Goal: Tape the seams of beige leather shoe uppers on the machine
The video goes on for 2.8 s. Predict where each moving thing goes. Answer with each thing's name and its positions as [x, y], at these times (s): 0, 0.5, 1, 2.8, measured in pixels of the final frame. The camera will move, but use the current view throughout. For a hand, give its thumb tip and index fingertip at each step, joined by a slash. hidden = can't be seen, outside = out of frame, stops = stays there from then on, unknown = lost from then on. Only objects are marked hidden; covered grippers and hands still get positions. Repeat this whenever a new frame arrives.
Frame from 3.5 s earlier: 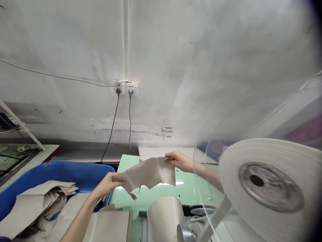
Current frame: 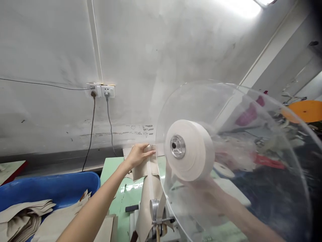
beige leather shoe upper: [145, 166] [137, 164] [141, 171] [134, 178]
beige leather shoe upper: [105, 229] [105, 229] [105, 229] outside
left hand: [153, 152]/[147, 156] [155, 150]/[146, 153] [129, 186]/[128, 186] unknown

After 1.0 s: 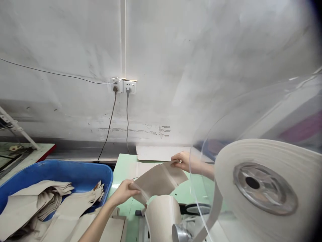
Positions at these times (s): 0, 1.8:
beige leather shoe upper: [158, 180] [152, 189]
beige leather shoe upper: [112, 230] outside
right hand: [174, 165]/[179, 166] outside

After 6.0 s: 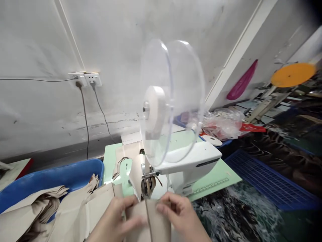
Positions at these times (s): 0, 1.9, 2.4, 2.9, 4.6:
beige leather shoe upper: [137, 175] [132, 145] [130, 149] [130, 151] [127, 152]
beige leather shoe upper: [148, 220] [139, 167] stops
beige leather shoe upper: [101, 204] [101, 204] [101, 204] [101, 204] [149, 212]
left hand: [145, 213]/[136, 222] [138, 132]/[133, 137] [134, 147]/[130, 144] [108, 155]/[112, 153] [141, 185]/[137, 197]

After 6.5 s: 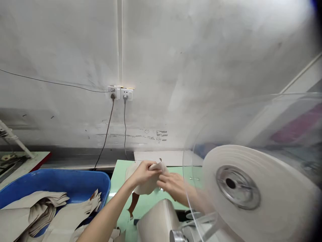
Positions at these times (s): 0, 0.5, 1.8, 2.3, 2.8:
beige leather shoe upper: [147, 180] [150, 179] [140, 178] stops
left hand: [161, 171]/[155, 175] [130, 189]/[127, 191] [121, 199]/[116, 195] outside outside
right hand: [165, 188]/[163, 192] [165, 166]/[163, 171] unknown

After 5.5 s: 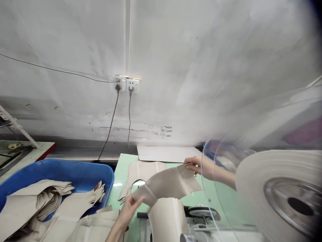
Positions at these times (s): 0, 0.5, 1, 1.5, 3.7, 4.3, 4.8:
beige leather shoe upper: [169, 183] [147, 170] [145, 168] stops
beige leather shoe upper: [168, 219] [168, 219] [168, 219] [168, 219] [161, 181] [156, 180] [155, 181]
beige leather shoe upper: [98, 227] [99, 238] outside outside [168, 226] stops
left hand: [144, 197]/[146, 197] [129, 167]/[128, 167] [115, 241]/[117, 241] outside [178, 165]/[165, 167] [168, 170]/[158, 167] [129, 178]/[132, 176]
right hand: [184, 165]/[185, 170] [168, 161]/[168, 157] unknown

